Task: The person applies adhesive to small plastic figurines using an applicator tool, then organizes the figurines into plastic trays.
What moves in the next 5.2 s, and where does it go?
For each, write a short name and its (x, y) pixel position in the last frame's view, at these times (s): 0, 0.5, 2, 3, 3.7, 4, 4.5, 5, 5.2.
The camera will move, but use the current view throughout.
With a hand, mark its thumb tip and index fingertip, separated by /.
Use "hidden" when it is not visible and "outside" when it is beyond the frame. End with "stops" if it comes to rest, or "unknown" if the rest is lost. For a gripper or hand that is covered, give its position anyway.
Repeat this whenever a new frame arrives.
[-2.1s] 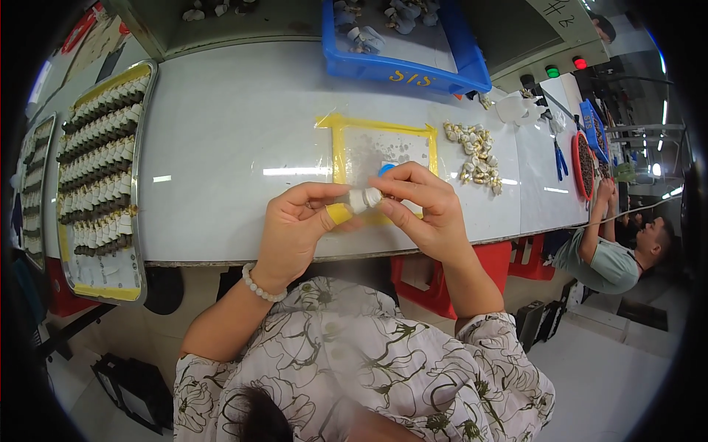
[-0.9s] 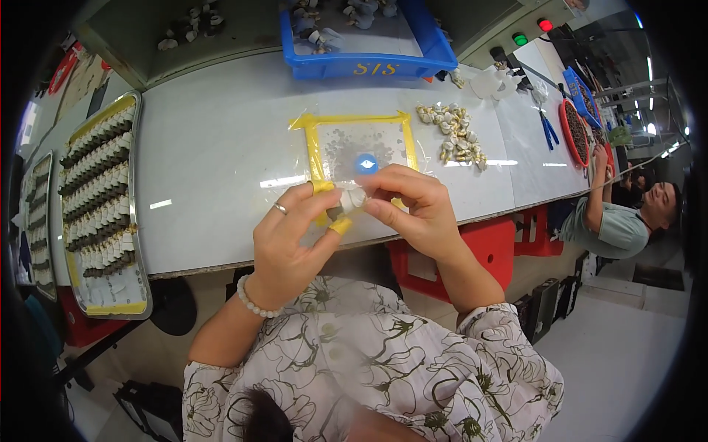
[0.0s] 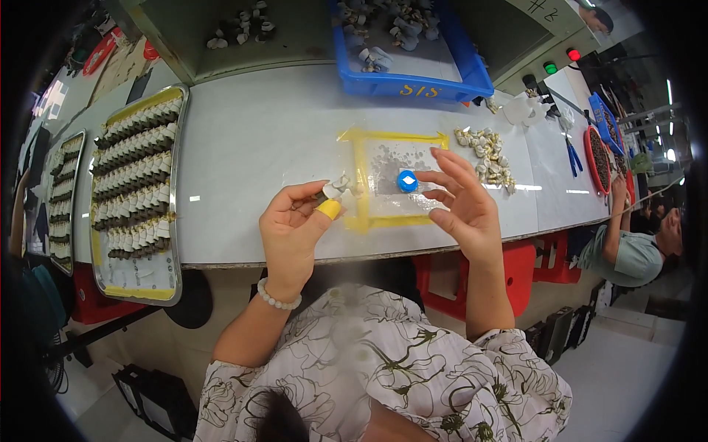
white and dark figurine: (333, 191) (306, 191) (320, 211) (306, 215) (307, 227) (311, 229) (299, 221) (306, 228) (305, 227)
orange cloth: hidden hidden (332, 188) (381, 173) (316, 218) (338, 218) (343, 216) (337, 216) (334, 215)
left hand: (326, 206)/(323, 184) (298, 199)/(300, 185) (301, 227)/(316, 218) (295, 236)/(297, 216) (303, 238)/(300, 229) (312, 241)/(305, 233) (288, 235)/(293, 222) (303, 240)/(301, 226) (304, 238)/(299, 225)
right hand: (443, 201)/(445, 169) (500, 159)/(501, 148) (328, 208)/(329, 203) (381, 169)/(369, 162) (321, 222)/(322, 214) (326, 225)/(326, 210) (348, 208)/(346, 194) (319, 222)/(315, 208) (318, 223)/(311, 208)

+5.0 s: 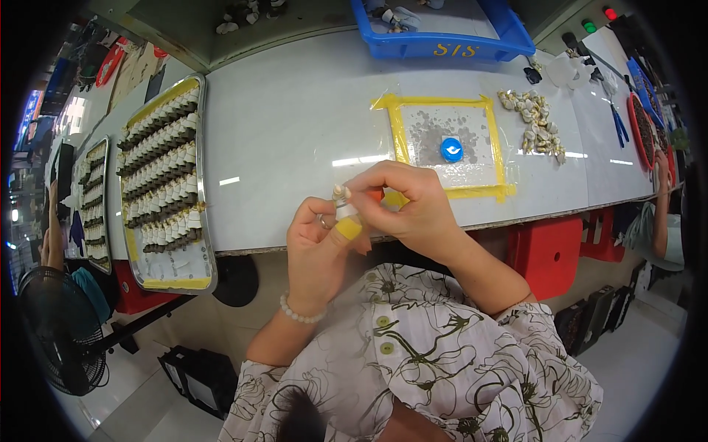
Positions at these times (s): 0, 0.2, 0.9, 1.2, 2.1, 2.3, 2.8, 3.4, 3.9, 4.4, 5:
white and dark figurine: (344, 207) (343, 206) (345, 214) (346, 207) (337, 207) (340, 206) (335, 197) (338, 197) (282, 172) (287, 168) (287, 168)
orange cloth: (375, 194) (372, 194) (341, 205) (401, 161) (351, 212) (376, 210) (467, 167) (590, 134) stops
white and gold figurine upper body: hidden hidden hidden hidden hidden hidden hidden hidden (539, 143) (522, 138) (503, 146)
left hand: (341, 220)/(339, 205) (342, 218)/(337, 203) (354, 224)/(344, 202) (355, 225)/(338, 193) (347, 220)/(332, 207) (352, 222)/(332, 204) (343, 212)/(320, 195) (332, 207)/(319, 191) (278, 191)/(276, 168) (284, 196)/(265, 169) (271, 26)/(264, 11)
right hand: (357, 201)/(352, 185) (356, 202)/(349, 185) (354, 204)/(344, 193) (390, 166)/(376, 156) (368, 217)/(350, 199) (376, 220)/(363, 202) (482, 170)/(476, 160) (590, 153)/(596, 141) (547, 147)/(550, 140) (524, 146)/(525, 127) (509, 156)/(511, 138)

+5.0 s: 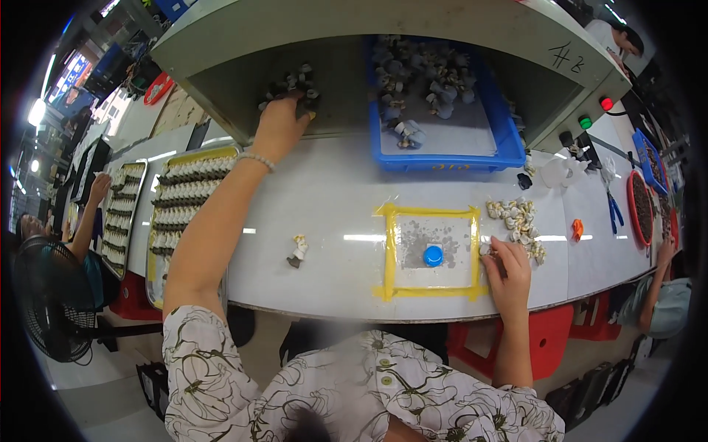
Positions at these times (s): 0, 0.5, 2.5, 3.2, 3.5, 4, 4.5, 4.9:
figurine lower body with dark legs: hidden (307, 123) hidden (390, 286) (389, 283) (391, 286) (398, 289) (374, 287)
white and gold figurine upper body: (486, 249) (484, 250) (442, 250) (446, 249) (438, 258) (408, 281) (407, 287) (387, 284)
left hand: (305, 115)/(302, 99) (307, 124)/(307, 117) unknown
right hand: (490, 258)/(493, 242) (487, 260)/(491, 245) (449, 257)/(443, 246) (452, 256)/(445, 242) (440, 269)/(435, 250) (410, 290)/(404, 269) (410, 297)/(403, 278) (440, 284)/(436, 264)

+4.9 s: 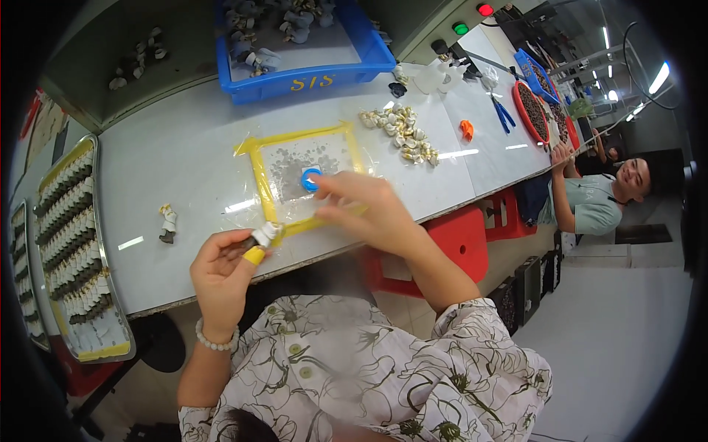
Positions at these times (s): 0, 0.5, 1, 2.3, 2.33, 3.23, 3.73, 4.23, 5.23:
figurine lower body with dark legs: (259, 238) (185, 243) (186, 235) (164, 239) stops
white and gold figurine upper body: (271, 230) (186, 225) (191, 221) (167, 223) stops
figurine lower body with dark legs: hidden hidden hidden hidden hidden (156, 149) (228, 223) (78, 166) (199, 282)
white and gold figurine upper body: hidden (434, 154) (384, 176) (366, 185) (368, 186) (360, 182) (362, 180) (380, 174) (356, 169)
left hand: (250, 251)/(248, 235) (186, 260)/(174, 243) (193, 249)/(175, 231) (168, 76)/(171, 64) (171, 78)/(174, 67) (155, 162)/(156, 139) (234, 235)/(222, 207) (86, 182)/(75, 151) (196, 298)/(191, 262)
right hand: (328, 209)/(317, 188) (437, 160)/(441, 147) (394, 184)/(393, 170) (373, 195)/(370, 175) (375, 195)/(372, 176) (367, 194)/(365, 177) (369, 192)/(366, 174) (385, 182)/(383, 169) (365, 178)/(362, 162)

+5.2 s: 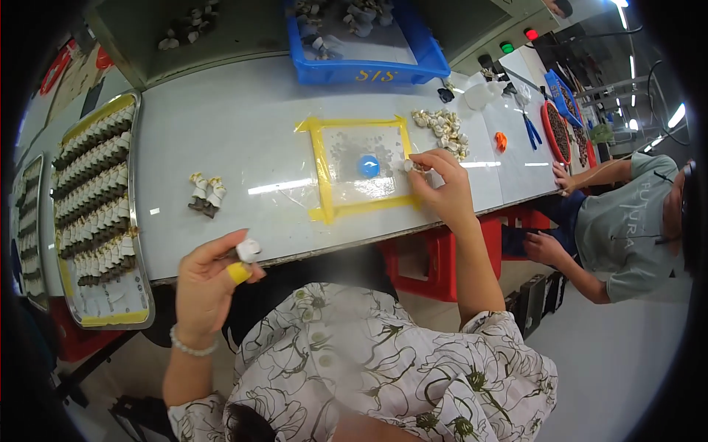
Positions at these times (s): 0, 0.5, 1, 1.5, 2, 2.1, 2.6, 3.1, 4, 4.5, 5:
figurine lower body with dark legs: (247, 251) (329, 201) (330, 201) (331, 201) (333, 201) (335, 203) (336, 205) (321, 213) (249, 210) (250, 208) (256, 205)
white and gold figurine upper body: (408, 165) (379, 166) (376, 165) (378, 164) (368, 184) (362, 191) (347, 199) (334, 206) (253, 193) (253, 192) (259, 190)
left hand: (241, 267)/(240, 229) (318, 210)/(315, 190) unknown
right hand: (416, 174)/(415, 159) (389, 172)/(380, 157) (388, 172)/(378, 159) (391, 170)/(380, 155) (377, 192)/(365, 169) (371, 200)/(357, 176) (359, 208)/(344, 185) (349, 216)/(338, 194) (488, 95)/(496, 89) (498, 95)/(500, 92) (506, 111)/(521, 99)

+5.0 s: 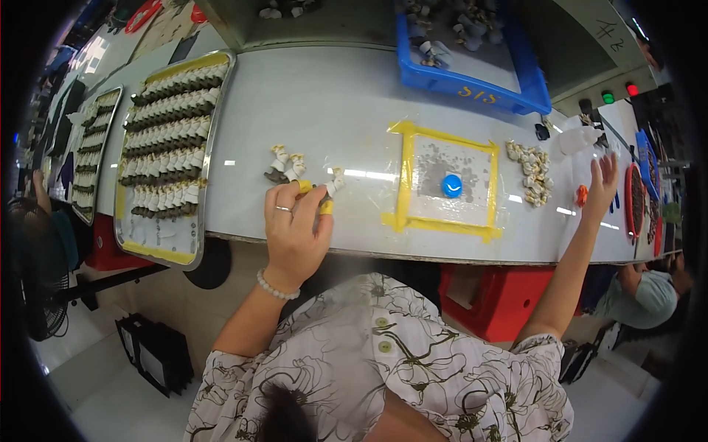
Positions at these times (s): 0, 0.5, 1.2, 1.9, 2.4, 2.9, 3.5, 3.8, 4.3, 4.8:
white and dark figurine: (278, 164) (278, 164) (282, 156) (116, 210) hidden hidden hidden hidden hidden hidden
figurine lower body with dark legs: (291, 176) (291, 176) (295, 174) (119, 217) hidden hidden hidden hidden hidden hidden
white and gold figurine upper body: (298, 164) (298, 164) (301, 162) (120, 206) hidden hidden hidden hidden hidden hidden
figurine lower body with dark legs: (330, 190) (306, 186) (306, 183) (126, 216) hidden hidden hidden hidden hidden hidden
white and gold figurine upper body: (336, 177) (316, 174) (314, 171) (127, 206) hidden hidden hidden hidden hidden hidden
white and gold figurine upper body: hidden hidden (536, 199) (527, 195) (529, 199) (513, 205) (500, 212) (502, 202) (489, 202) (498, 196)
figurine lower body with dark legs: hidden hidden hidden hidden hidden hidden hidden hidden (329, 9) (345, 159)
left hand: (316, 211)/(320, 188) (306, 205)/(285, 178) (306, 197)/(288, 169) (134, 218)/(117, 212) (135, 202)/(129, 192) (214, 93)/(210, 60) outside (318, 2)/outside (332, 3)/(338, 0) (322, 157)/(329, 132)
right hand: (595, 162)/(611, 153) (541, 216)/(555, 200) (539, 207)/(543, 196) (531, 201)/(533, 191) (533, 205)/(535, 194) (519, 211)/(519, 199) (505, 219)/(510, 208) (508, 211)/(512, 200) (496, 212)/(495, 204) (494, 204)/(502, 192)

